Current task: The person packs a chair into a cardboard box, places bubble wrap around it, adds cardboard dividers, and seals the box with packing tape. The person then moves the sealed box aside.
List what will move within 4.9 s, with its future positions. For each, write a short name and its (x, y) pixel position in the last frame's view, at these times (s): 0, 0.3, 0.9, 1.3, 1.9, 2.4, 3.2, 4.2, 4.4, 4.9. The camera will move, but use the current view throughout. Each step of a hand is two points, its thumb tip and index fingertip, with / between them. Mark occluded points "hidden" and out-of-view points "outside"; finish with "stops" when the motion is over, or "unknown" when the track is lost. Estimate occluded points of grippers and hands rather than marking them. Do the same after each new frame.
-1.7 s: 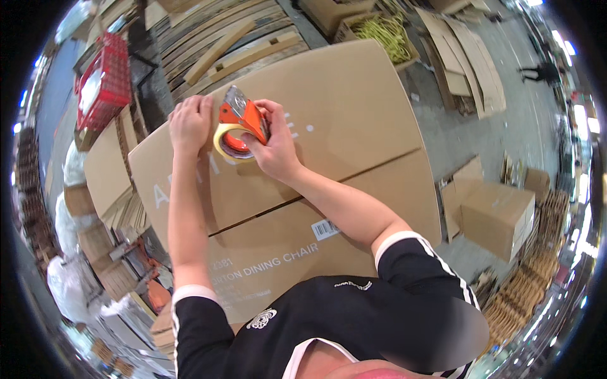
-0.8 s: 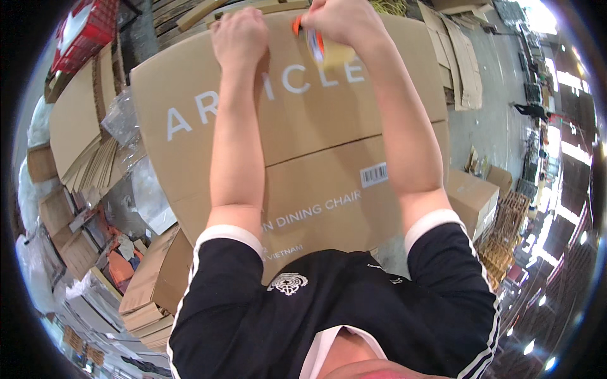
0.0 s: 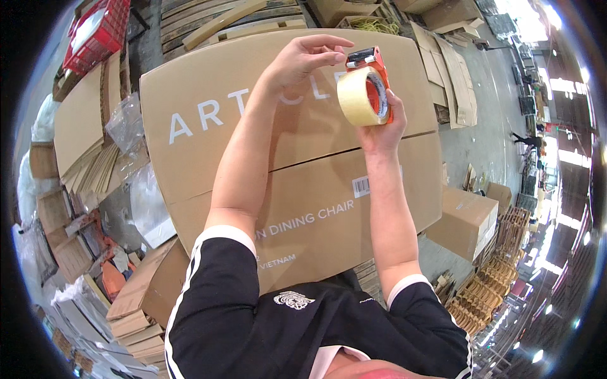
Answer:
orange tape dispenser with clear tape roll: (365, 88) (357, 90) (359, 119) (359, 146) (360, 245) (358, 294) (163, 254) (422, 151) (446, 140) (452, 162)
left hand: (342, 59)/(348, 49) (338, 66)/(341, 52) (336, 99)/(341, 89) (248, 31)/(276, 24) (237, 23)/(247, 28) (295, 138)/(275, 114) (280, 224)/(244, 199) (417, 182)/(415, 161) (418, 183)/(410, 176) (418, 134)/(413, 126)
right hand: (392, 93)/(375, 78) (382, 87)/(365, 76) (381, 108)/(359, 102) (384, 136)/(360, 117) (289, 63)/(296, 57) (361, 305)/(360, 295) (168, 262)/(162, 258) (443, 165)/(442, 164) (449, 141)/(446, 140) (442, 146)/(440, 145)

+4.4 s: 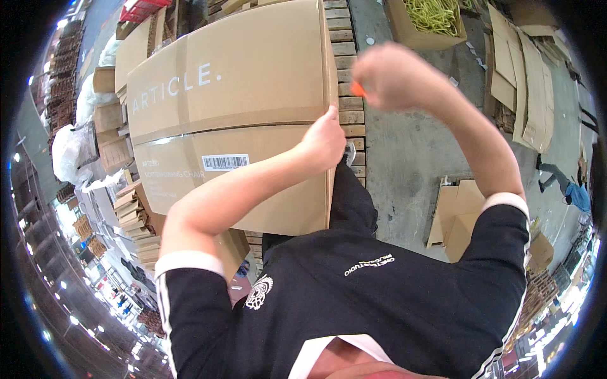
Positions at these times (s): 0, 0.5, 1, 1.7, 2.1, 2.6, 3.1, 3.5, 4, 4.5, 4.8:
orange tape dispenser with clear tape roll: (360, 88) (386, 132) (404, 170) (309, 190) (409, 201) (379, 218) (374, 233) (350, 242) (340, 236) (331, 230) (374, 240)
left hand: (329, 147)/(323, 134) (330, 79)/(328, 68) (327, 191)/(339, 179) (278, 130)/(269, 118) (325, 178)/(327, 166) (363, 210)/(363, 194) (350, 218)/(352, 218) (477, 185)/(510, 183) (330, 225)/(345, 220) (271, 180)/(269, 167) (302, 204)/(305, 194)
right hand: (367, 90)/(365, 88) (368, 101)/(366, 99) (377, 180)/(375, 174) (326, 209)/(325, 202) (414, 201)/(410, 184) (399, 220)/(385, 192) (395, 239)/(387, 213) (374, 253)/(359, 247) (378, 226)/(376, 221) (349, 248)/(345, 243) (387, 246)/(377, 227)

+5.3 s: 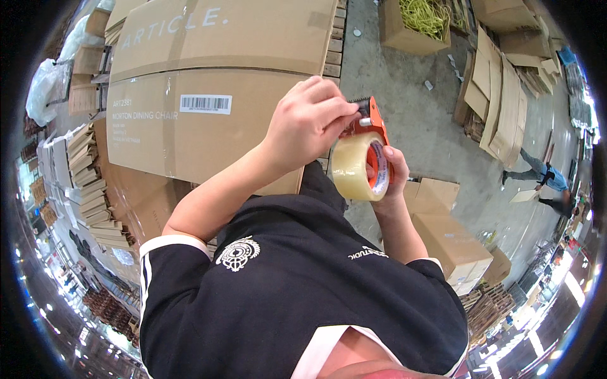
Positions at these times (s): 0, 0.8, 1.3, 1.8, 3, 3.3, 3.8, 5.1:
orange tape dispenser with clear tape roll: (362, 154) (307, 161) (343, 158) outside (298, 280) (351, 247) (305, 191) (107, 170)
left hand: (352, 116)/(356, 107) (408, 61)/(424, 59) (308, 183)/(311, 171) (326, 166)/(333, 162) (264, 237)/(269, 231) (307, 193)/(317, 177) (341, 4)/outside (133, 174)/(134, 155)
right hand: (390, 150)/(361, 130) (321, 179)/(310, 167) (336, 176)/(333, 171) outside (303, 270)/(310, 269) (351, 247)/(359, 248) (297, 199)/(319, 193) (102, 172)/(108, 167)

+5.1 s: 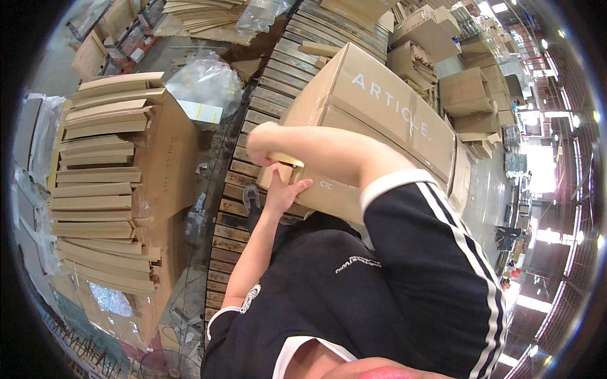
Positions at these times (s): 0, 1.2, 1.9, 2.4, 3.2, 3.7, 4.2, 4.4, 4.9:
orange tape dispenser with clear tape roll: (283, 159) (387, 88) (399, 209) (358, 235) (352, 239) (347, 239) (324, 293) (314, 306) (414, 261)
left hand: (309, 182)/(283, 160) (353, 116)/(350, 91) (396, 170)/(395, 174) (352, 74)/(350, 72) (346, 78)/(343, 77) (363, 76)/(358, 56) (360, 79)/(343, 77) (356, 102)/(342, 93) (332, 290)/(312, 279)
right hand: (275, 158)/(272, 156) (368, 100)/(362, 97) (387, 227)/(401, 215) (347, 249)/(361, 237) (342, 253)/(355, 242) (339, 255)/(350, 244) (313, 309)/(321, 300) (303, 313)/(305, 306) (408, 264)/(421, 265)

